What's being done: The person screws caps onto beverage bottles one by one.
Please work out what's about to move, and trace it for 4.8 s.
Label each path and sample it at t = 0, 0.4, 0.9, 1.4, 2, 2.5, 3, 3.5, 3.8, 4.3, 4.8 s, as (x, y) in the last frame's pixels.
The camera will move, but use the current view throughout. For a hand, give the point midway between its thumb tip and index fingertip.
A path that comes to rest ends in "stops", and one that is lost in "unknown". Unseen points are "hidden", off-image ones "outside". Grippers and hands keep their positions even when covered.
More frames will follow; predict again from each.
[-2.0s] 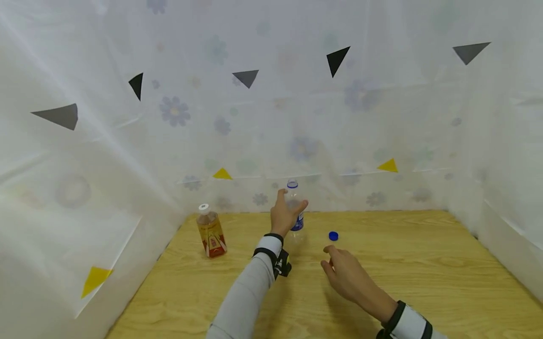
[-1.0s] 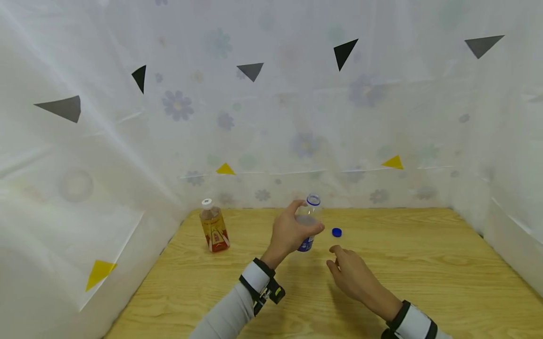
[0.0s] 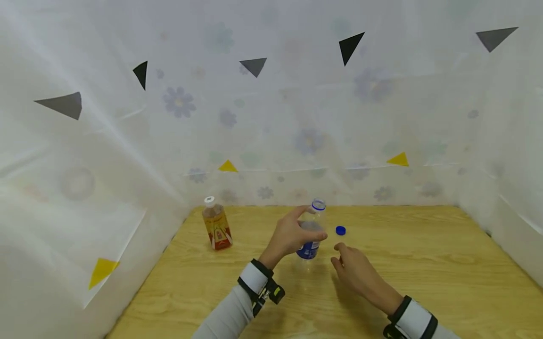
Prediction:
blue bottle cap: (340, 230) (340, 230) (340, 230) (340, 230) (340, 230) (340, 230) (346, 228) (348, 232) (349, 234) (343, 223) (336, 208)
right hand: (336, 255) (336, 247) (335, 205) (340, 206) (340, 228) (342, 230) (348, 231) (345, 231) (347, 237) (345, 245) (334, 210)

